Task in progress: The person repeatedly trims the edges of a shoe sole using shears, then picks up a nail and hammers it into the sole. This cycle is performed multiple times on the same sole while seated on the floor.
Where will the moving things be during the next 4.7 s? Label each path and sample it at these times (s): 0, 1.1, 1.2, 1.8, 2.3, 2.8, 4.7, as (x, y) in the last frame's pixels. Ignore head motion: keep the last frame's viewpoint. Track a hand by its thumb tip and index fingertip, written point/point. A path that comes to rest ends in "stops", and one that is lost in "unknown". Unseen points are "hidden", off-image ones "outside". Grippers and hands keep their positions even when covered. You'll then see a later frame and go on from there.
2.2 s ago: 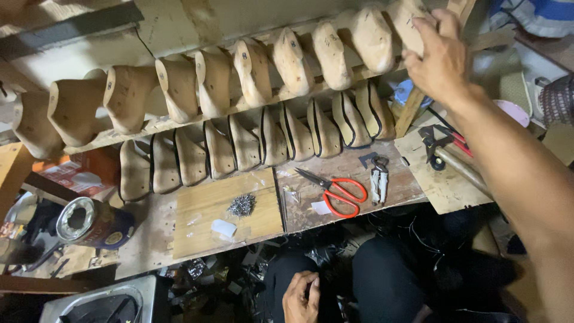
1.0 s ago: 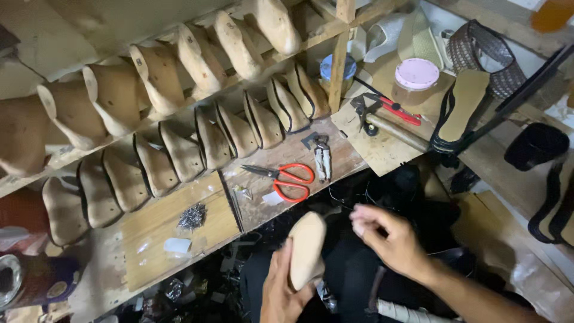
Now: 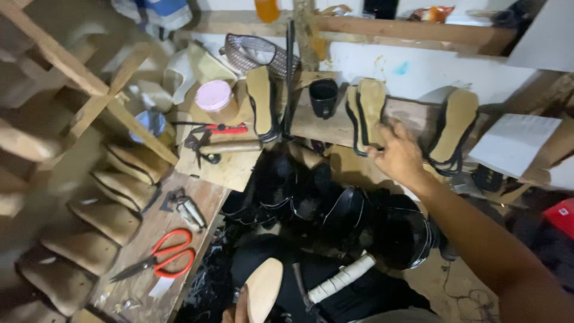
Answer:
wooden shoe last: (263, 289) (267, 294) (268, 293) (275, 292) stops
stack of tan black-edged insoles: (370, 112) (351, 103) (331, 112) (193, 227) (202, 193) (207, 181) (192, 217)
left hand: (260, 308)/(245, 285) outside/(243, 284) outside/(246, 285) (284, 322)/(254, 282) (286, 319)/(256, 280) (286, 318)/(257, 278) outside/(254, 283)
right hand: (370, 150)/(378, 123) (361, 148)/(372, 125) (349, 158)/(355, 132) (246, 235)/(230, 217) (240, 211)/(229, 192) (235, 214)/(221, 194) (382, 169)/(371, 139)

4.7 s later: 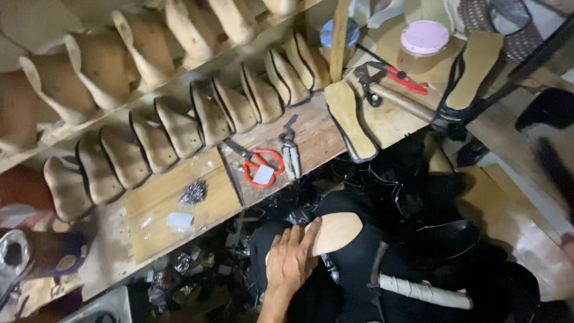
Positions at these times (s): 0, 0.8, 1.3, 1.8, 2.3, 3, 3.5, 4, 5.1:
wooden shoe last: (325, 236) (328, 236) (328, 235) (327, 230) (306, 249) (313, 247) (322, 249) (313, 240) (331, 245)
single tan black-edged insole: hidden hidden (370, 89) (365, 221) (338, 229) (331, 232) (328, 237) (323, 253) (327, 232)
left hand: (312, 261)/(316, 217) (319, 260)/(319, 218) (320, 258)/(320, 217) (317, 259)/(311, 219) (298, 270)/(280, 243) (302, 267)/(283, 241) (293, 250)/(289, 242) (277, 276)/(274, 263) (296, 243)/(290, 236)
right hand: (516, 230)/(536, 194) (364, 162)/(357, 130) (387, 105)/(384, 91) (329, 249)/(320, 237) (322, 249)/(313, 238) (312, 256)/(305, 243) (314, 259)/(302, 245) (362, 237)/(355, 217) (303, 215)/(299, 204)

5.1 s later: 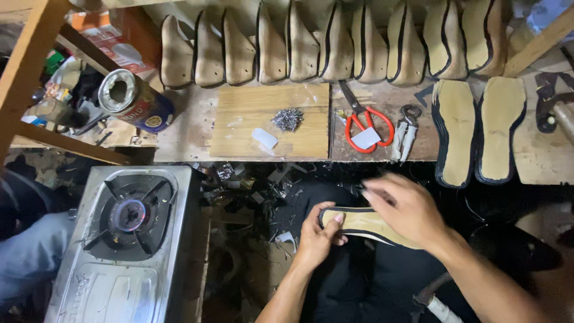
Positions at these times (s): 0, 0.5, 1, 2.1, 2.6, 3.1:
wooden shoe last: (372, 237) (374, 235) (377, 233) (379, 233) stops
single tan black-edged insole: (375, 224) (377, 223) (381, 222) (383, 222) (387, 220) (387, 220)
small metal nail: hidden hidden hidden (303, 112) (329, 208) hidden
right hand: (370, 198)/(370, 185) (292, 130)/(293, 121) (288, 130)/(289, 124) (305, 116)/(305, 111) (336, 209)/(335, 203) (332, 214)/(332, 210)

